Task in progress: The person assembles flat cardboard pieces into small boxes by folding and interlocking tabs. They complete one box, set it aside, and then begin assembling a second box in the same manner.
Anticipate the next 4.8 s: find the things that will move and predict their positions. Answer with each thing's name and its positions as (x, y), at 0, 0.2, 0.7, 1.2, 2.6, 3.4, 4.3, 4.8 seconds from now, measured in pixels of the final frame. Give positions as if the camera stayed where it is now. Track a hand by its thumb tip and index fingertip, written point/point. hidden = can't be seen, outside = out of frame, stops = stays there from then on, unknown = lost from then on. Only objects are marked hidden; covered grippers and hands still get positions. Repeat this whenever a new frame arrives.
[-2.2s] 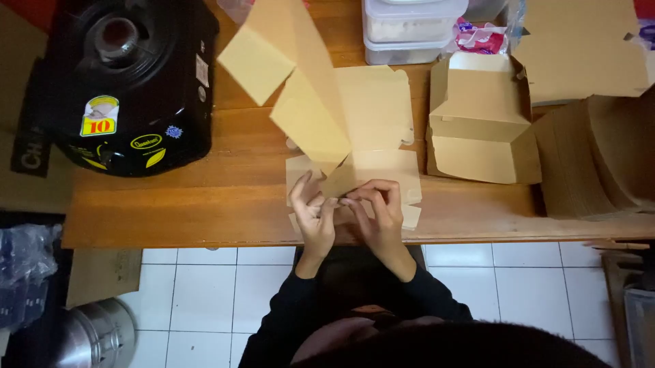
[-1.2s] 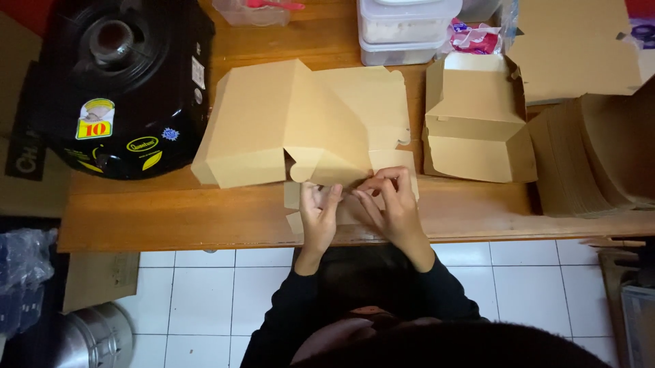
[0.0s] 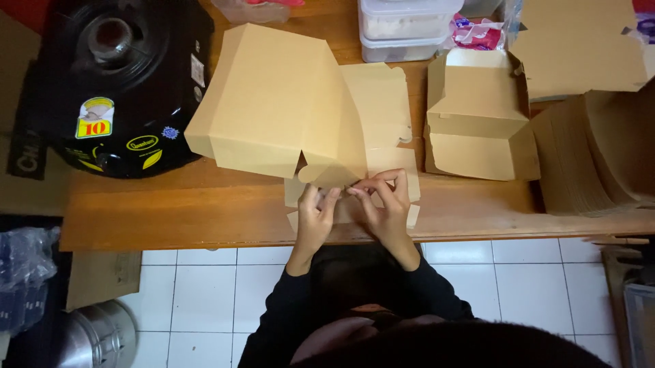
brown cardboard clamshell box: (283, 107) (284, 107) (337, 109) (330, 103) (312, 98) (299, 130) (316, 142) (293, 141)
left hand: (333, 192)/(327, 171) (330, 190)/(326, 169) (358, 198)/(361, 187) (346, 194)/(359, 182) (345, 185)/(334, 194) (337, 195)/(331, 195) (325, 241)/(331, 211) (342, 197)/(352, 197)
right hand: (352, 184)/(356, 187) (348, 186)/(354, 186) (370, 191)/(380, 192) (375, 185)/(376, 194) (353, 181)/(374, 186) (361, 183)/(367, 170) (400, 150)/(393, 143) (360, 198)/(356, 187)

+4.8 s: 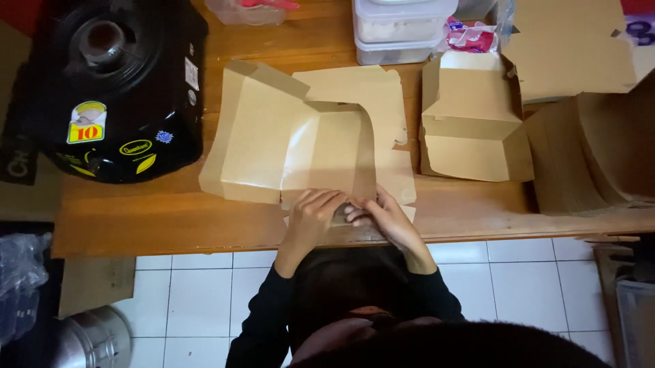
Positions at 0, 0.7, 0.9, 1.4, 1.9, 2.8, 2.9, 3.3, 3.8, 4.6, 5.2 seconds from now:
brown cardboard clamshell box: (290, 143) (286, 144) (288, 153) (305, 157) (306, 157) (311, 141) (314, 125) (309, 125) (339, 118) (333, 122) (329, 123)
left hand: (339, 199)/(349, 199) (330, 184)/(339, 175) (329, 183)/(333, 174) (344, 175)/(343, 167) (338, 177)/(334, 166) (340, 177)/(341, 159) (328, 176)/(324, 160) (309, 171)/(299, 162) (330, 184)/(316, 177) (324, 185)/(312, 174) (326, 183)/(313, 169)
right hand: (357, 199)/(352, 189) (364, 186)/(358, 168) (363, 189)/(365, 157) (362, 169)/(395, 147) (359, 169)/(379, 153) (328, 204)/(366, 169) (338, 201)/(354, 173) (349, 210)/(347, 197) (359, 188)/(370, 193) (357, 183)/(363, 182) (353, 184)/(362, 183)

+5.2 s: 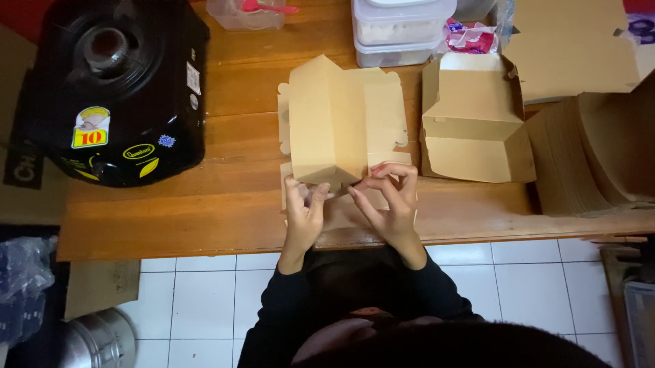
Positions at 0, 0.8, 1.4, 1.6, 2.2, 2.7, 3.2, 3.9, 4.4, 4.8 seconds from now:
brown cardboard clamshell box: (327, 125) (328, 144) (334, 141) (332, 140) (309, 133) (306, 143) (325, 118) (333, 112) (333, 108) (338, 111)
left hand: (325, 185)/(313, 171) (357, 181)/(363, 167) (320, 207)/(310, 212) (333, 190)/(325, 203) (345, 182)/(334, 189) (337, 186)/(333, 179) (343, 181)/(341, 183) (341, 186)/(342, 185) (343, 182)/(345, 180) (340, 181)/(347, 176)
right hand: (352, 186)/(361, 184) (360, 173)/(391, 146) (352, 202)/(367, 220) (341, 207)/(354, 212) (354, 185)/(361, 186) (353, 188)/(362, 189) (350, 183)/(358, 186) (348, 182)/(357, 187) (349, 186)/(351, 179) (347, 188)/(347, 179)

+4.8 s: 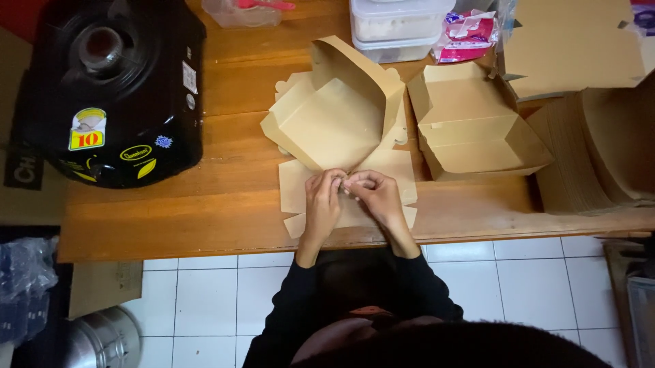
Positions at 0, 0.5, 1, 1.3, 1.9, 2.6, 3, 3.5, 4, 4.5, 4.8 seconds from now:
brown cardboard clamshell box: (336, 109) (339, 110) (339, 115) (339, 118) (349, 126) (311, 164) (315, 158) (296, 153) stops
left hand: (338, 180)/(345, 176) (333, 184)/(336, 181) (329, 187)/(329, 190) (327, 187)/(329, 188) (351, 189)/(343, 192) (315, 235)/(319, 234) (376, 199)/(373, 202) (363, 164)/(361, 165) (351, 163)/(353, 160) stops
right hand: (346, 187)/(345, 178) (346, 183)/(349, 174) (338, 178)/(338, 187) (343, 178)/(342, 185) (366, 186)/(386, 179) (376, 144)/(380, 123) (361, 232)/(366, 196) (365, 185)/(372, 182) (358, 161)/(357, 161) stops

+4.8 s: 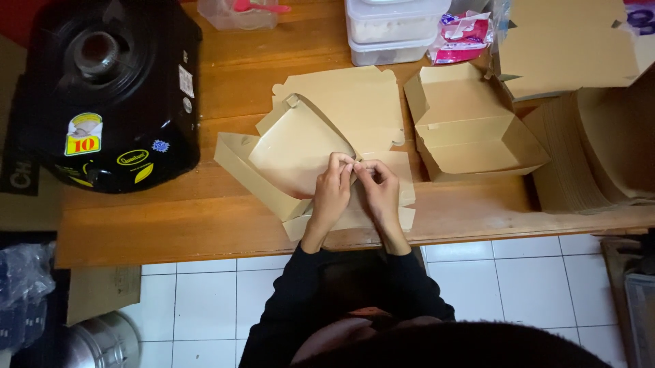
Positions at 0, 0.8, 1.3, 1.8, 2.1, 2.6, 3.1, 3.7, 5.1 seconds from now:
brown cardboard clamshell box: (289, 156) (287, 159) (288, 157) (286, 160) (283, 160) (282, 163) (283, 162) (332, 181) (334, 220)
left hand: (349, 165)/(350, 162) (347, 165)/(350, 162) (348, 169)/(354, 160) (348, 183)/(346, 175) (340, 187)/(339, 184) (335, 189)/(334, 191) (341, 185)/(338, 189) (276, 234)/(245, 196) (315, 173)/(303, 149)
right hand: (354, 162)/(355, 166) (354, 170)/(356, 165) (354, 170)/(356, 163) (357, 175)/(361, 165) (351, 183)/(348, 183) (351, 183)/(351, 188) (365, 176)/(370, 165) (408, 138)/(393, 129) (357, 160)/(362, 155)

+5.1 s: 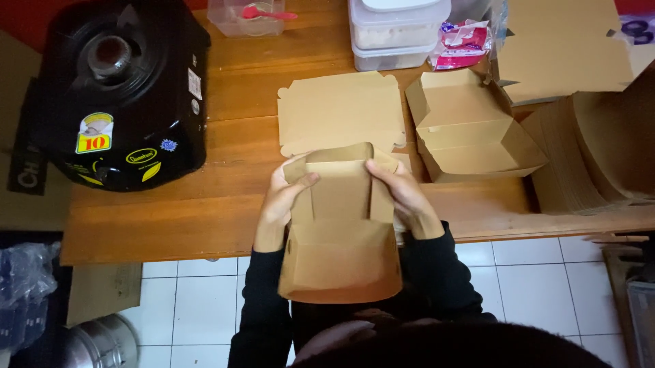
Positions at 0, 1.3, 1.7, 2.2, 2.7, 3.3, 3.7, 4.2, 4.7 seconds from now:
brown cardboard clamshell box: (340, 220) (343, 219) (344, 218) (344, 207) (329, 198) (332, 198) (335, 185) (343, 179) (471, 153)
brown cardboard clamshell box: (469, 125) (469, 125) (469, 125) (469, 125) (469, 125) (469, 125) (469, 125) (469, 125) (424, 137)
left hand: (322, 173)/(310, 150) (294, 151)/(301, 144) (290, 162)/(302, 170) (302, 174)/(311, 164) (279, 168)/(279, 157) (281, 181)/(278, 183) (286, 182)/(293, 191) (286, 179)/(284, 172) (372, 164)/(364, 152)
right hand: (363, 161)/(368, 158) (385, 150)/(374, 153) (394, 144)/(384, 152) (420, 141)/(404, 141) (372, 200)/(371, 181) (388, 175)/(383, 161) (379, 172)/(378, 166) (391, 166)/(400, 149) (534, 160)/(531, 156)

